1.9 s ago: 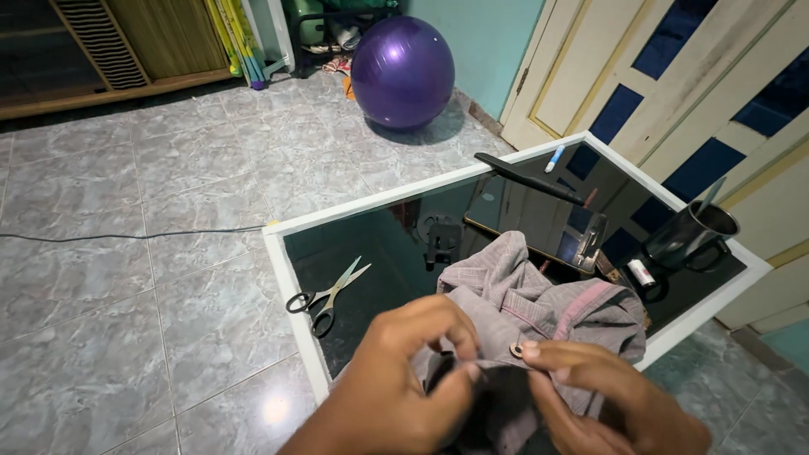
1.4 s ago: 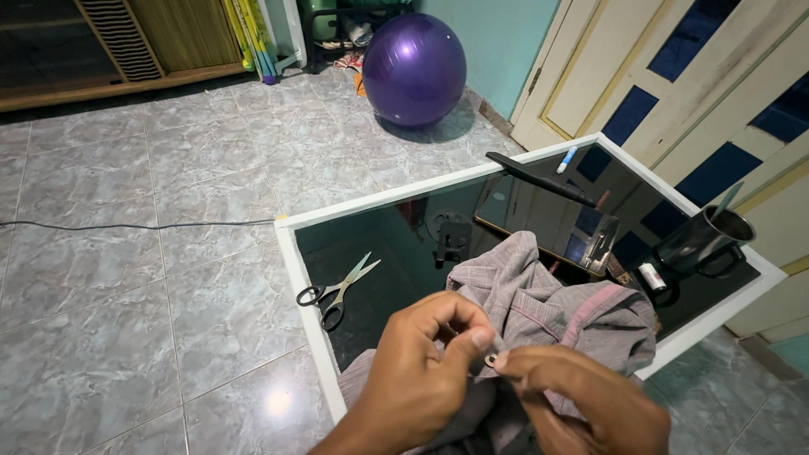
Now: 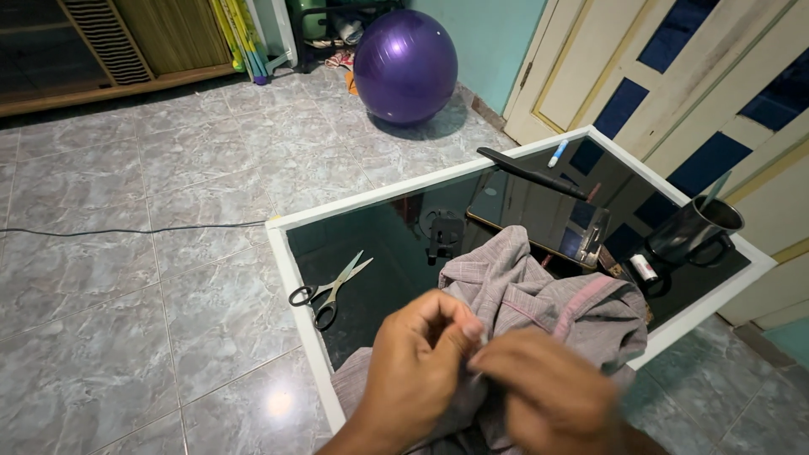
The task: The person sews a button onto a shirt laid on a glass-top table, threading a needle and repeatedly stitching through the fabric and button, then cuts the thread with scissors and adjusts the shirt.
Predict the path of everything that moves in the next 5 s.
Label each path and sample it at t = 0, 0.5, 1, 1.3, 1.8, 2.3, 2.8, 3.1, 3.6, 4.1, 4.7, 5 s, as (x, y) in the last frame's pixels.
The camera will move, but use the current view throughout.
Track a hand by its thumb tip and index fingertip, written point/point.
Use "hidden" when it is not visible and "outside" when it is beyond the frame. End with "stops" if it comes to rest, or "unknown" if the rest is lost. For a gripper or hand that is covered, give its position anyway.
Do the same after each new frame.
gray shirt with pink trim: (518, 318) (480, 338) (492, 334) (495, 333) (494, 343) (503, 335) (510, 320) (513, 321) (510, 321) (513, 322) (514, 327) (515, 329)
small round button: (486, 332) (494, 328) (515, 352) (515, 360) (568, 312) (538, 334) (517, 348) (507, 355) (505, 355) (508, 360) (534, 381) (541, 388)
sewing needle with thread: (385, 282) (285, 230) (282, 233) (251, 221) (281, 269) (445, 310) (501, 342) (497, 347) hidden hidden (504, 359) (507, 361)
left hand: (477, 315)/(476, 328) (278, 234)/(293, 246) (269, 237)/(286, 252) (234, 221)/(257, 240) (279, 278)/(286, 289) (432, 324)/(443, 312) (478, 354)/(498, 333) (492, 349)/(489, 337) (498, 372)/(501, 365) (491, 363)/(492, 356) (478, 352)/(481, 350) (481, 356)/(483, 354)
right hand: (509, 380)/(476, 364) (510, 354)/(510, 329) (511, 361)/(513, 339) (502, 377)/(502, 344) (556, 328)/(567, 294) (536, 355)/(542, 317) (526, 372)/(525, 335) (519, 380)/(517, 340) (516, 383)/(521, 339) (523, 380)/(527, 343) (550, 417)/(551, 377) (555, 414)/(564, 379)

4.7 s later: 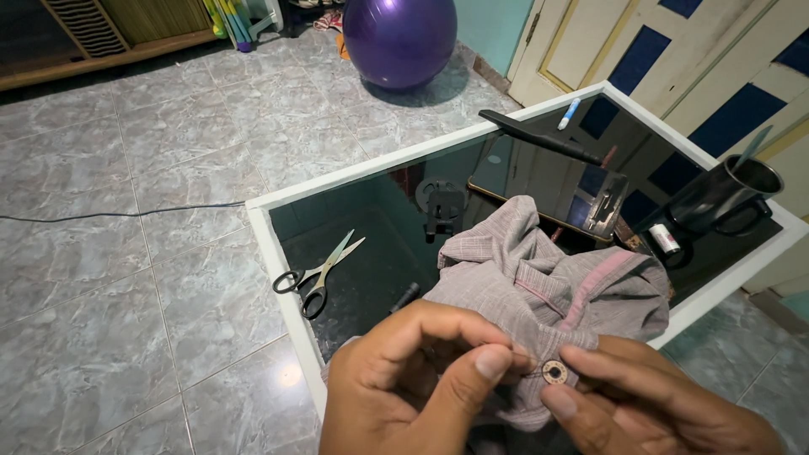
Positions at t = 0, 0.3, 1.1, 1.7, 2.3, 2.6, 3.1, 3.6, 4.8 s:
small round button: (555, 372) (560, 376) (545, 373) (540, 365) (522, 361) (523, 360) (524, 357) hidden hidden
sewing needle with thread: (528, 360) (533, 363) (537, 379) hidden hidden hidden hidden hidden (515, 343)
left hand: (496, 351)/(498, 348) (499, 357)/(502, 354) (518, 377)/(520, 372) (511, 388)/(516, 387) (532, 419)/(523, 388) (529, 405)/(523, 355) (492, 411)/(484, 387) (498, 377)/(499, 348) (490, 344)/(494, 343)
right hand: (573, 412)/(575, 368) (577, 405)/(587, 366) (586, 420)/(575, 362) (554, 382)/(558, 343) (551, 403)/(542, 343) (547, 388)/(547, 324) (534, 380)/(531, 357) (536, 362)/(521, 355) (552, 328)/(540, 304)

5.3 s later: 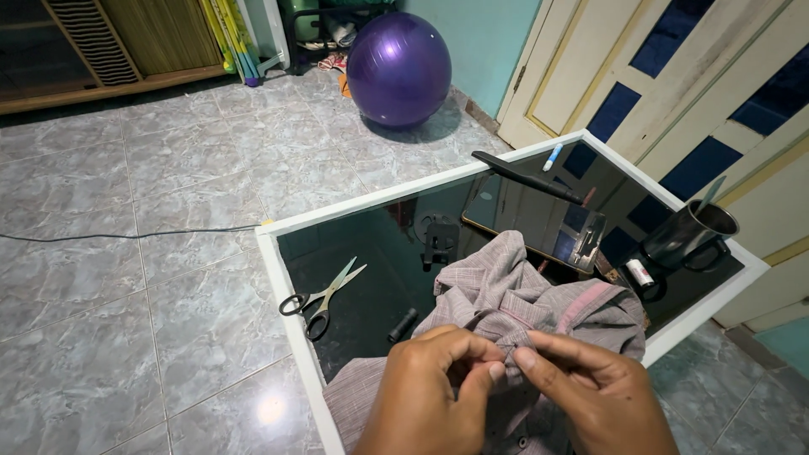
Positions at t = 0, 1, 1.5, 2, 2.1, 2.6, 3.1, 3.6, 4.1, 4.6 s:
gray shirt with pink trim: (511, 324) (511, 323) (515, 325) (519, 328) (520, 325) (467, 350) (483, 340) (495, 345) (521, 320) (517, 321)
small round button: hidden (539, 374) (542, 389) (526, 362) (523, 350) (478, 359) (535, 318) (547, 345) (526, 367) (525, 377)
sewing needle with thread: (507, 358) hidden hidden hidden hidden (293, 253) (349, 258) (421, 285) (515, 356) (517, 373)
left hand: (495, 368)/(493, 365) (515, 389)/(518, 379) (508, 389)/(524, 380) (505, 373)/(497, 342) (501, 374)/(501, 343) (289, 246)/(307, 257) (339, 267)/(346, 264) (407, 292)/(429, 285) (498, 355)/(509, 346) (506, 369)/(513, 359)
right hand: (534, 356)/(528, 343) (552, 381)/(562, 357) (553, 400)/(561, 376) (537, 410)/(533, 374) (540, 395)/(534, 363) (501, 390)/(489, 362) (556, 338)/(561, 315) (554, 365)/(560, 346) (534, 385)/(539, 362) (533, 391)/(543, 354)

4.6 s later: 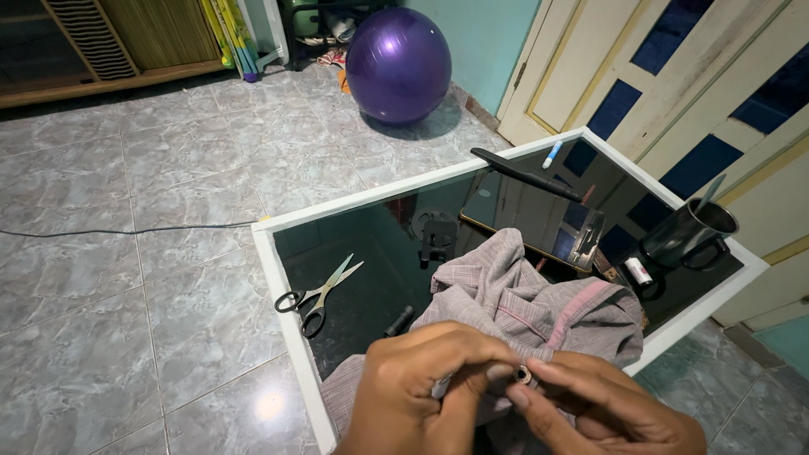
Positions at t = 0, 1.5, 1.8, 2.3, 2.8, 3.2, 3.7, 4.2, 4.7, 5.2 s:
gray shirt with pink trim: (516, 318) (513, 321) (512, 320) (511, 322) (505, 321) (509, 320) (507, 330) (506, 332) (511, 323) (488, 339)
small round button: (523, 375) (516, 364) (520, 365) (515, 362) (509, 359) (505, 356) hidden hidden hidden hidden
sewing needle with thread: (516, 372) (509, 360) (511, 365) hidden hidden hidden hidden hidden hidden (272, 254)
left hand: (504, 368)/(512, 358) (494, 364)/(500, 353) (493, 365)/(502, 355) (493, 379)/(503, 365) (483, 372)/(498, 354) (486, 359)/(480, 348) (451, 379)/(454, 389) (459, 349)/(463, 319) (500, 365)/(490, 357) (252, 255)/(270, 258)
right hand: (531, 389)/(541, 352) (535, 389)/(538, 353) (538, 389)/(541, 353) (531, 381)/(539, 350) (524, 385)/(533, 351) (509, 375)/(522, 336) (520, 394)/(519, 379) (526, 367)/(513, 369) (508, 372)/(509, 360) (491, 382)/(474, 368)

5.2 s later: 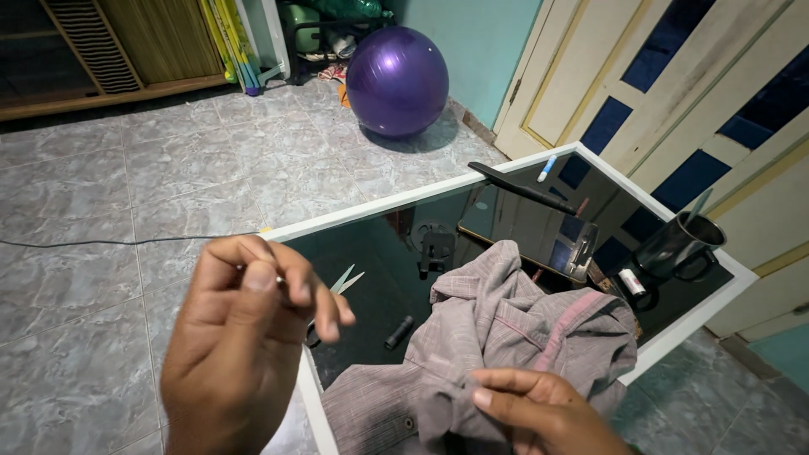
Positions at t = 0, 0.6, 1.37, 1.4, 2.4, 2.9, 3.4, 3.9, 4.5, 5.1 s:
gray shirt with pink trim: (487, 351) (500, 351) (490, 345) (492, 344) (503, 345) (508, 347) (513, 347) (509, 345) (510, 340) (507, 338)
small round button: hidden hidden (583, 404) (582, 402) (557, 406) (553, 405) (547, 401) (532, 396) (515, 391) (520, 381)
left hand: (258, 270)/(275, 272) (461, 383)/(473, 386) (517, 421)/(521, 384) (516, 414)/(521, 384) (503, 428)/(508, 411) (510, 425)/(516, 437) (504, 411)/(501, 422) (508, 413)/(506, 426) (495, 382)/(508, 403) (525, 411)/(482, 353)
right hand: (490, 395)/(472, 380) (597, 402)/(592, 395) (622, 409)/(626, 428) (622, 406)/(626, 427) (574, 442)/(582, 439) (576, 447)/(585, 440) (579, 421)/(579, 443) (572, 397)/(587, 413) (540, 415)/(540, 388) (535, 407)/(526, 355)

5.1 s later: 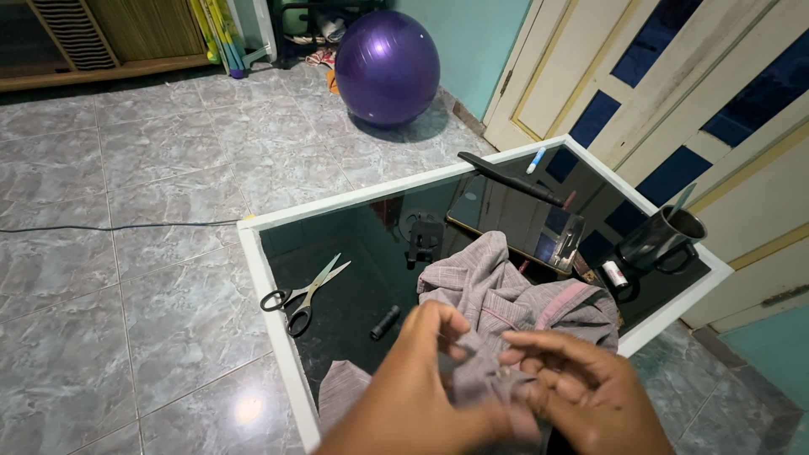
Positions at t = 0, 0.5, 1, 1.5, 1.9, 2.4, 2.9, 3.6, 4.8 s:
gray shirt with pink trim: (493, 329) (490, 343) (486, 337) (491, 337) (473, 343) (470, 341) (480, 341) (495, 334) (505, 326)
small round button: (504, 370) hidden hidden hidden hidden hidden hidden (524, 410) hidden
sewing needle with thread: hidden hidden hidden (472, 353) (348, 336) (322, 272) (400, 285) hidden hidden
left hand: (509, 400)/(468, 343) (433, 321)/(426, 303) (491, 390)/(485, 370) (468, 352)/(464, 367) (321, 347)/(329, 353) (311, 292)/(311, 286) (386, 286)/(382, 274) (458, 408)/(453, 414) (458, 349)/(466, 337)
right hand: (518, 396)/(510, 345) (536, 378)/(524, 383) (527, 368)/(513, 366) (516, 371)/(511, 364) (533, 362)/(533, 358) (534, 358)/(527, 355) (531, 364)/(511, 358) (551, 405)/(547, 369) (493, 392)/(485, 381)

